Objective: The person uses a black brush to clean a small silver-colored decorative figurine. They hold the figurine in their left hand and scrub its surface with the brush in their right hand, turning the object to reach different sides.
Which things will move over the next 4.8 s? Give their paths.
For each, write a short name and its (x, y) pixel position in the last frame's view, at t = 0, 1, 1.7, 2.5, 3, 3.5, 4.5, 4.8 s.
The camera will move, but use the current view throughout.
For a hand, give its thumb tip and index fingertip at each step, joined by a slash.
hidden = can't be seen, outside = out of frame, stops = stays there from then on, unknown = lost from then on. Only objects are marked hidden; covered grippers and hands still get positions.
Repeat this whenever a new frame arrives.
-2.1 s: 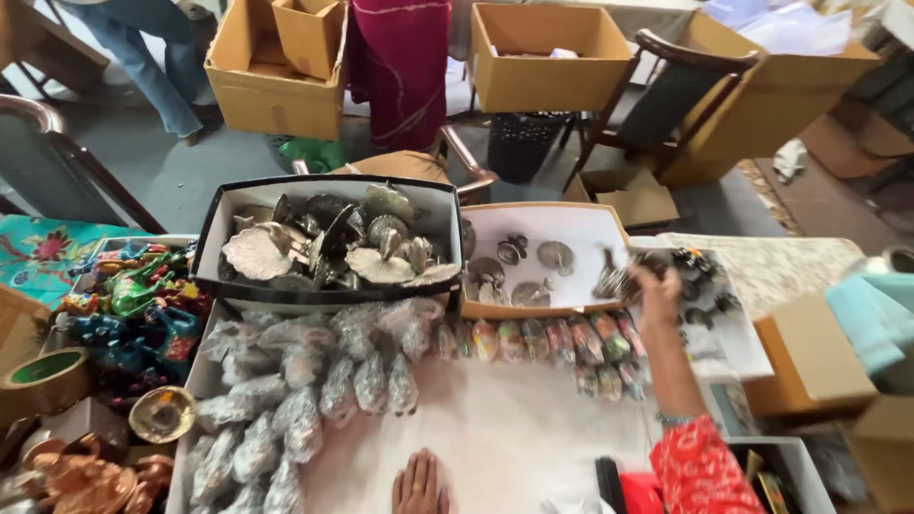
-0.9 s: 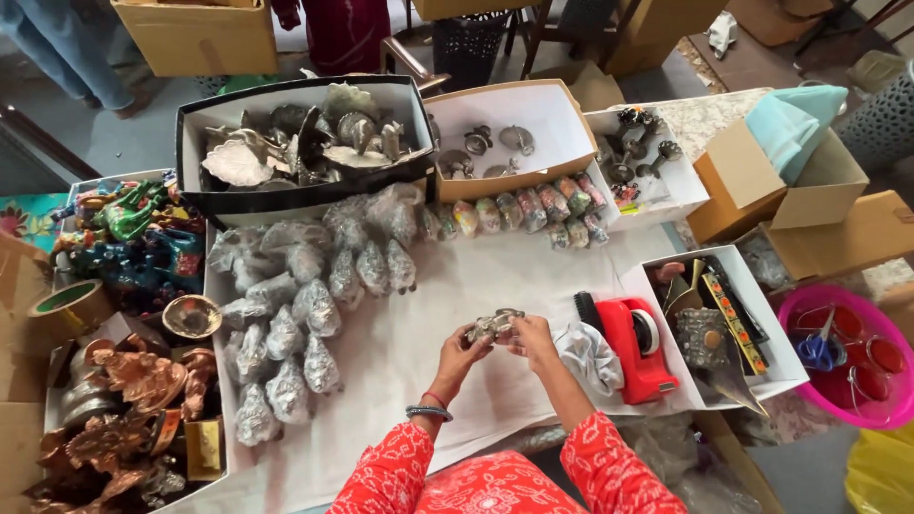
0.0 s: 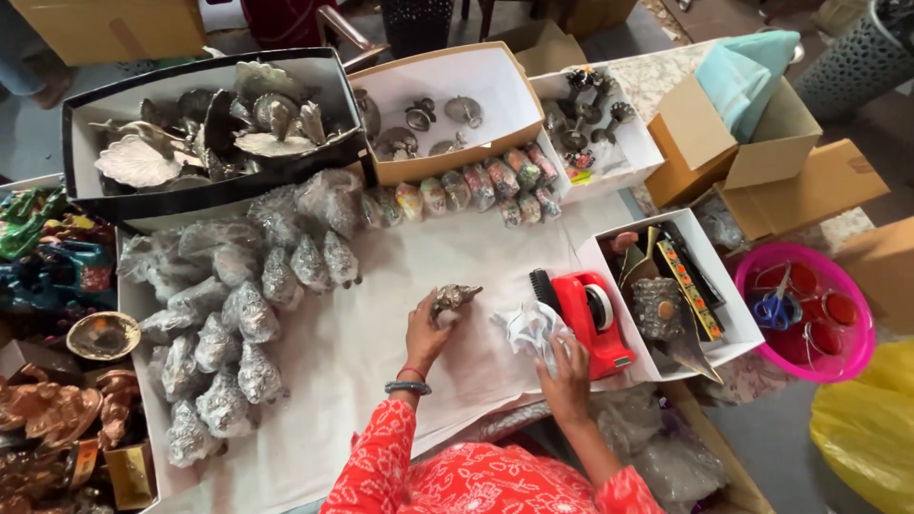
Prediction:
small silver figurine: (453, 300) (422, 315) (418, 316) (405, 327) (410, 318) (410, 316) (405, 323) (417, 321)
black brush: (544, 291) (529, 294) (491, 317) (399, 320) (397, 343) (392, 340) (390, 305) (424, 338)
crumpled white cloth: (531, 330) (516, 356) stops
left hand: (458, 321)/(436, 289) (425, 339)/(416, 333) (424, 337)/(414, 340) (406, 344)/(403, 333) stops
right hand: (539, 362)/(552, 337) (530, 308)/(543, 299) (489, 323)/(500, 305) (419, 328)/(405, 309) (421, 348)/(403, 328) (416, 349)/(396, 329) (409, 313)/(394, 293) (441, 349)/(427, 326)

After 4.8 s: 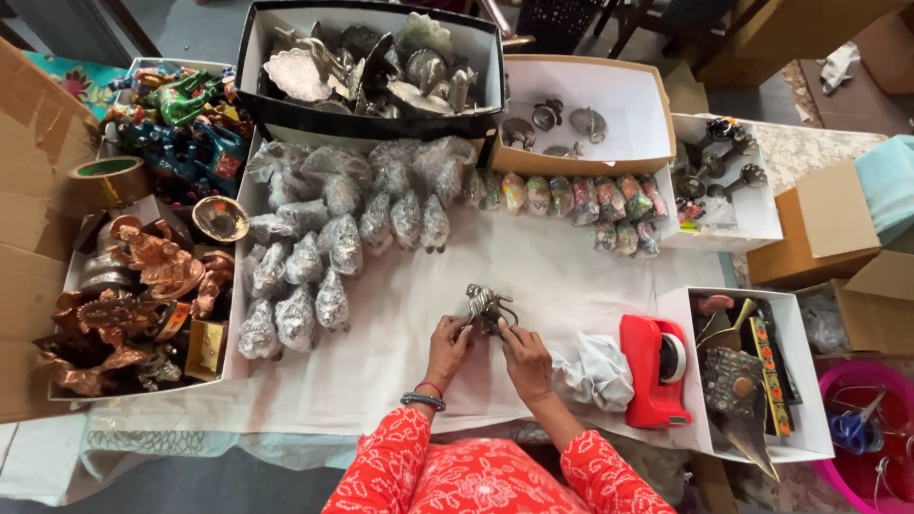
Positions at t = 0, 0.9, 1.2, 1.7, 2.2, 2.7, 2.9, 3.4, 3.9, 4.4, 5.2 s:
black brush: (496, 324) (504, 301) (497, 316) (462, 324) (496, 312) (477, 282) (503, 309) (507, 316) (507, 307) (499, 298) (496, 313)
right hand: (504, 341)/(500, 314) (499, 308)/(508, 290) (494, 337)/(489, 313) (485, 331)/(472, 309) (497, 337)/(489, 312) (489, 293)/(481, 276) (509, 328)/(511, 300) (505, 334)/(517, 311) (504, 323)/(517, 303) (500, 313)/(508, 289) (497, 329)/(490, 305)

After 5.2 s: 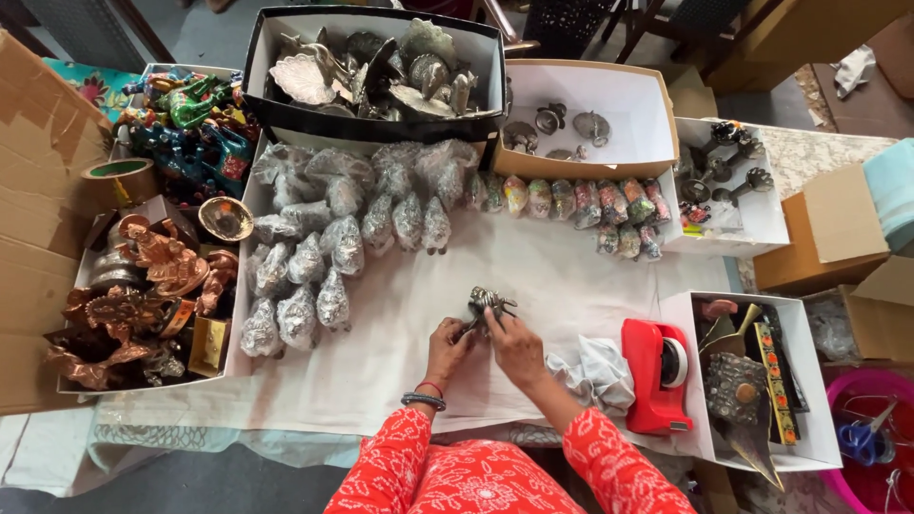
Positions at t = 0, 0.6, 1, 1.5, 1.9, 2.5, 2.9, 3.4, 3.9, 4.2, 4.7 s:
black brush: (493, 314) (519, 331) (521, 329) (510, 330) (496, 313) (497, 300) (466, 300) (494, 284) (512, 298) (515, 321) (475, 298)
right hand: (494, 331)/(487, 307) (521, 352)/(526, 324) (527, 351)/(526, 324) (513, 345)/(517, 313) (493, 338)/(486, 310) (497, 316)/(492, 291) (483, 322)/(473, 293) (497, 295)/(501, 276) (512, 306)/(517, 295) (510, 330)/(519, 315) (492, 306)/(482, 287)

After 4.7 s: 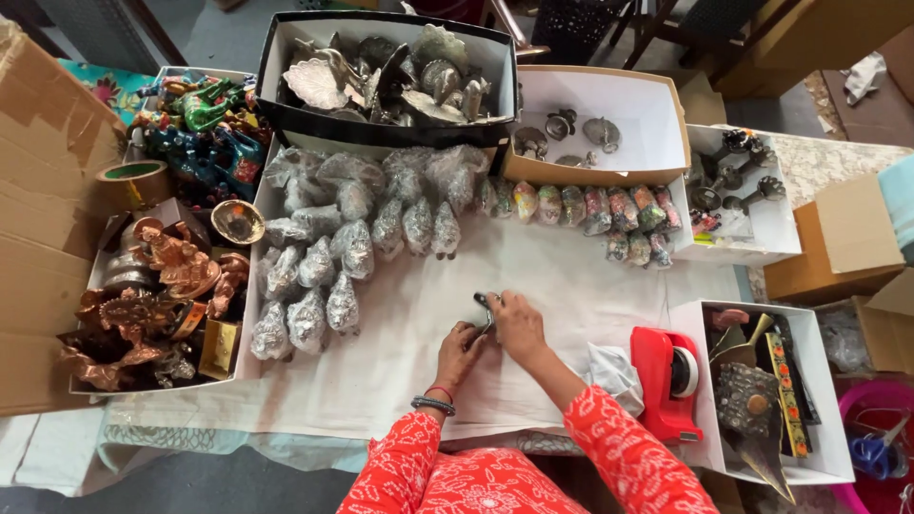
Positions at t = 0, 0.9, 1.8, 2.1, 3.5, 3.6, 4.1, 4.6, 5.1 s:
small silver figurine: (486, 320) (505, 319) (508, 318) (508, 317) (503, 339) (505, 342) (498, 341) stops
black brush: (484, 303) (537, 337) (518, 353) (517, 357) (522, 319) (526, 333) (507, 323) (507, 340) (530, 321)
left hand: (485, 336)/(484, 328) (487, 335)/(485, 328) (488, 334)/(485, 329) (488, 334)/(485, 328) (492, 301)/(508, 313) (499, 305)/(512, 320) (483, 306)/(505, 325) stops
right hand: (502, 311)/(492, 292) (540, 351)/(550, 331) (521, 371)/(526, 345) (521, 378)/(525, 349) (521, 335)/(531, 310) (526, 350)/(538, 325) (513, 343)/(519, 317) (525, 353)/(518, 330) (529, 333)/(537, 309)

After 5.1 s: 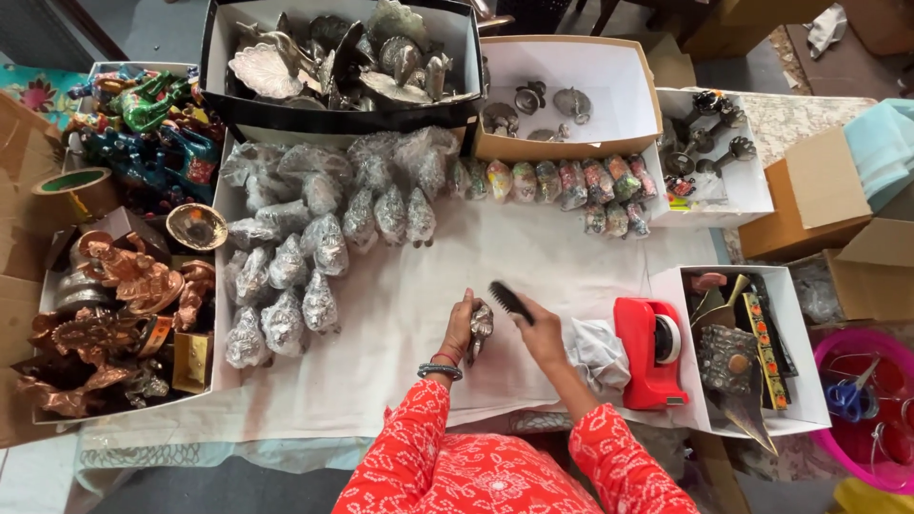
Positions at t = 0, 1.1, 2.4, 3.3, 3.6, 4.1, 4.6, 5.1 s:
small silver figurine: (480, 326) (480, 321) (483, 294) (467, 284) (468, 285) (472, 291) (474, 295) (475, 309)
black brush: (511, 303) (508, 304) (534, 322) (485, 301) (522, 297) (508, 306) (507, 305) (496, 288)
left hand: (469, 288)/(487, 315) (452, 283)/(484, 292) (454, 263)/(475, 272) (446, 257)/(467, 270) (442, 246)/(475, 261) (444, 243)/(476, 264) (450, 242)/(478, 263) (443, 246)/(480, 271)
right hand: (511, 315)/(517, 291) (510, 316)/(517, 292) (534, 336)/(543, 316) (485, 322)/(498, 296) (522, 313)/(534, 290) (513, 323)/(519, 293) (510, 323)/(520, 295) (502, 303)/(507, 271)

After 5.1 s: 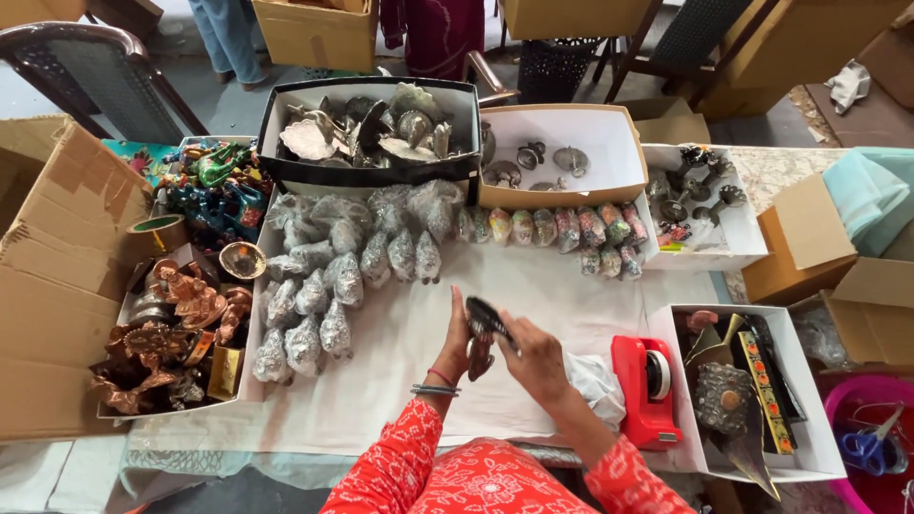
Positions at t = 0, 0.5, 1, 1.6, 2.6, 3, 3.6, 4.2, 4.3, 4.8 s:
black brush: (491, 323) (511, 329) (493, 330) (518, 340) (498, 354) (494, 340) (503, 339) (493, 348) (511, 363) (502, 357)
left hand: (452, 288)/(486, 312) (455, 292)/(511, 300) (461, 293)/(511, 299) (435, 291)/(477, 291) (473, 302)/(482, 321) (474, 303)/(486, 322) (479, 308)/(484, 316) (462, 314)/(469, 322) (453, 313)/(466, 318) (446, 313)/(462, 315)
right hand: (498, 337)/(502, 308) (521, 341)/(523, 318) (509, 338)/(506, 316) (520, 350)/(527, 335) (504, 372)/(508, 347) (502, 358)/(503, 332) (506, 355)/(514, 340) (498, 364)/(504, 344) (512, 376)/(516, 353) (499, 365)/(508, 349)

